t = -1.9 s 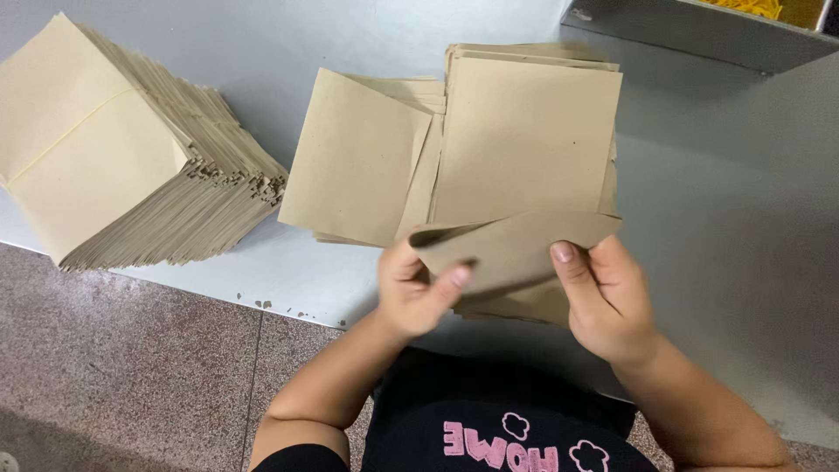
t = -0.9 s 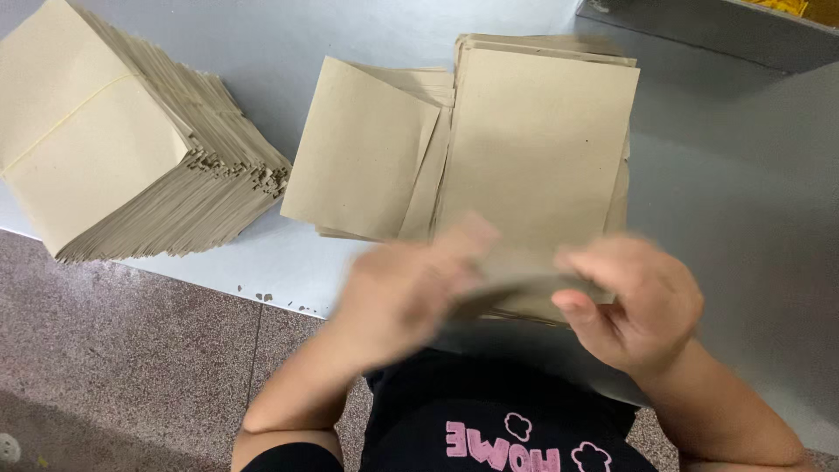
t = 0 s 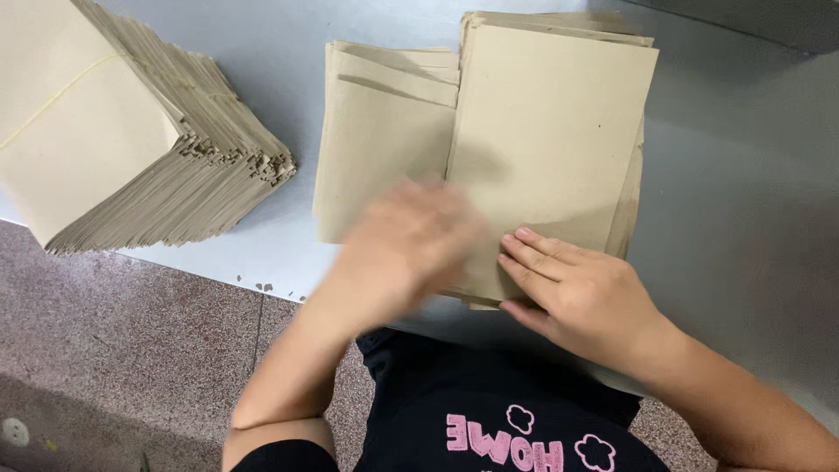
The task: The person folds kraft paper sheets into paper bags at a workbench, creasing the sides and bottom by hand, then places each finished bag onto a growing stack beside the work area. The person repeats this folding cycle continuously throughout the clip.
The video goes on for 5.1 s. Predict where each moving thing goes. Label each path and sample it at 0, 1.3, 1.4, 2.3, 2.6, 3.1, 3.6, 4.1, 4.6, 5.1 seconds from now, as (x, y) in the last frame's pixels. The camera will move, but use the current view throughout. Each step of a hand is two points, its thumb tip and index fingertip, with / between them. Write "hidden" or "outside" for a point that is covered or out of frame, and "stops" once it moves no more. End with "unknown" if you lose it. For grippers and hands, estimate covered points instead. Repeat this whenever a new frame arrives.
kraft paper sheet: (544, 157) (541, 161) (542, 161) (499, 255) (535, 246) (526, 272) (561, 315) (390, 134) stops
left hand: (453, 269)/(471, 222) (471, 278)/(472, 263) (471, 279)/(471, 264) (488, 313)/(489, 228) (520, 264)/(508, 217) (503, 271)/(507, 265) (485, 334)/(450, 340) (334, 162)/(318, 135) (441, 278)/(462, 251) (459, 296)/(468, 270)
right hand: (507, 303)/(505, 258) (499, 295)/(504, 270) (499, 294)/(502, 270) (578, 281)/(571, 269) (593, 254)/(605, 195) (594, 248)/(628, 201) (639, 221)/(644, 239) (511, 283)/(515, 231) (507, 290)/(507, 257) (506, 294)/(510, 265)

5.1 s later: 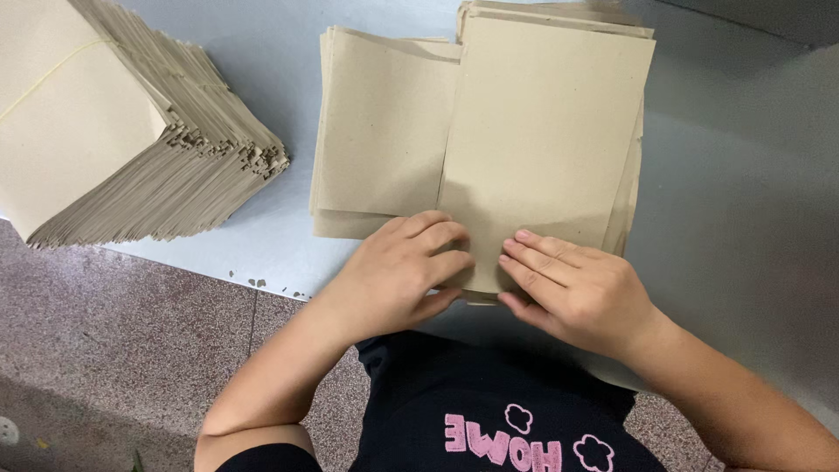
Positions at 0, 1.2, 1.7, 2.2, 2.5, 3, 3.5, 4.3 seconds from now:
kraft paper sheet: (541, 152) (541, 147) (542, 146) (540, 143) (541, 139) (547, 219) (559, 285) (521, 306)
left hand: (455, 292)/(465, 265) (466, 250)/(457, 235) (445, 292)/(457, 243) (458, 254)/(451, 243) (474, 239)/(445, 164) (499, 264)/(505, 246) (505, 292)/(511, 256) (525, 307)/(515, 304)
right hand: (503, 290)/(506, 261) (508, 269)/(503, 250) (514, 268)/(508, 251) (505, 283)/(506, 256) (548, 270)/(541, 251) (600, 231)/(612, 166) (603, 260)/(597, 243) (530, 293)/(554, 262)

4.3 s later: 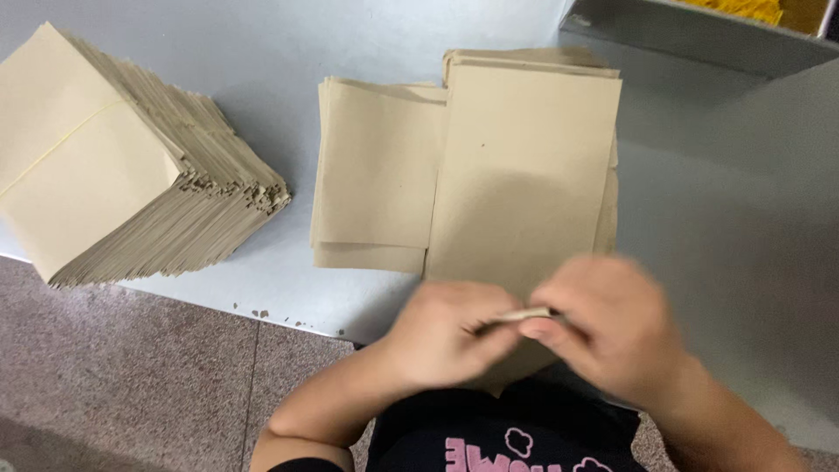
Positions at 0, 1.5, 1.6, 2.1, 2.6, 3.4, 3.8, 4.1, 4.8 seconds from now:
kraft paper sheet: (514, 328) (360, 165) (360, 165) (360, 165) (360, 165) hidden hidden hidden hidden
kraft paper sheet: (522, 186) (525, 174) (509, 195) (515, 266) (517, 333) (368, 168) stops
kraft paper sheet: hidden hidden hidden (523, 181) (523, 181) (523, 181) (526, 178) (508, 218) (535, 265)
left hand: (520, 329)/(510, 326) (468, 280)/(460, 253) (474, 297)/(464, 255) (504, 279)/(503, 250) (524, 317)/(507, 319) (318, 206)/(276, 210) (444, 304)/(449, 265) (472, 336)/(413, 192) (494, 282)/(483, 254)
right hand: (524, 315)/(545, 284) (503, 298)/(498, 278) (531, 312)/(518, 294) (552, 266)/(537, 238) (512, 286)/(537, 273) (483, 323)/(486, 276) (495, 317)/(497, 289) (547, 347)/(544, 347) (589, 245)/(570, 241)

